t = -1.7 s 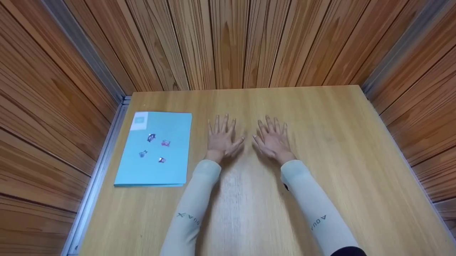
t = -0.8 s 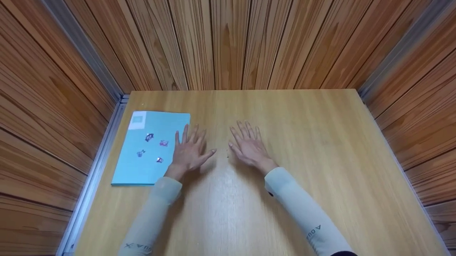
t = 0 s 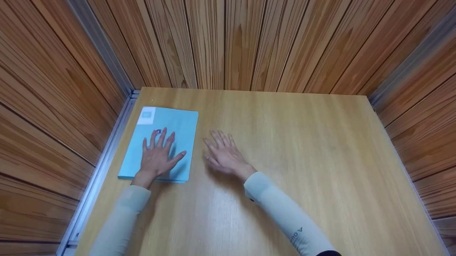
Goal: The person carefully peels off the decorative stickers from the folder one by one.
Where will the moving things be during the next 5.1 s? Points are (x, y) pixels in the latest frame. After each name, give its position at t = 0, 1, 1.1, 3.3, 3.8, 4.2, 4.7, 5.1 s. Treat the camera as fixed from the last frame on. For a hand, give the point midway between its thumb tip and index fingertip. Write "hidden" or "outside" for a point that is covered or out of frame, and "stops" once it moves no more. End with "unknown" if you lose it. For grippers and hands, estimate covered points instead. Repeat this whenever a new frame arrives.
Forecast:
light blue folder: (161, 144) (163, 144) (164, 144) hidden (193, 145) (201, 145) (210, 145) (218, 146)
dark purple cartoon sticker: (158, 132) (158, 132) (158, 132) hidden (187, 136) (194, 136) (203, 135) (211, 136)
pink square cartoon sticker: (171, 139) (171, 139) (171, 139) hidden (201, 142) (208, 142) (217, 142) (225, 143)
left hand: (183, 144) (151, 144) (151, 144) unknown
right hand: (208, 147) (175, 168) (174, 169) unknown

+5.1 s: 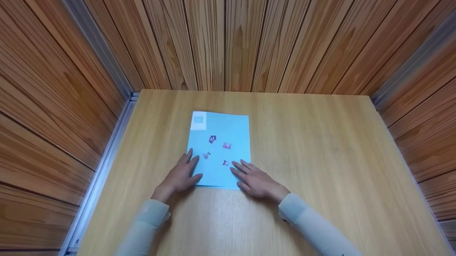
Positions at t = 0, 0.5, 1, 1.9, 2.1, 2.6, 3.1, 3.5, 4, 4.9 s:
light blue folder: (219, 149) (231, 150) (242, 151) (255, 154) stops
dark purple cartoon sticker: (212, 139) (224, 140) (235, 141) (248, 145) stops
pink square cartoon sticker: (227, 146) (239, 146) (250, 148) (264, 151) (264, 151) (264, 151) (264, 151) (264, 151) (264, 151) hidden
left hand: (204, 165) (215, 167) (226, 169) (240, 176) (241, 176) (240, 170) (246, 164) stops
right hand: (237, 176) (251, 177) (262, 178) unknown

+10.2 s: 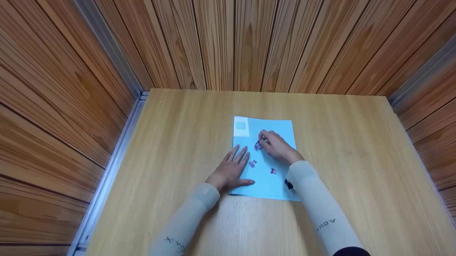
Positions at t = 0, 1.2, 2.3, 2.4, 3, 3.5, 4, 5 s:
dark purple cartoon sticker: (258, 146) (266, 144) (306, 140) (307, 140) (312, 141) stops
right hand: (263, 142) (272, 141) (311, 140) (311, 141) (317, 141) stops

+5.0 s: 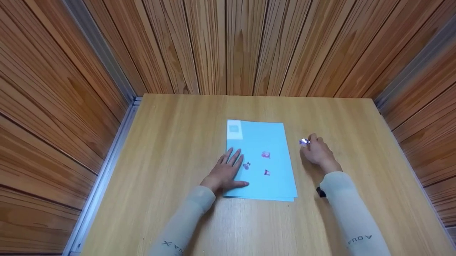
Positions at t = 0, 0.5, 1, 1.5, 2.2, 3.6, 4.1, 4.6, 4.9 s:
right hand: (308, 144) (297, 143) unknown

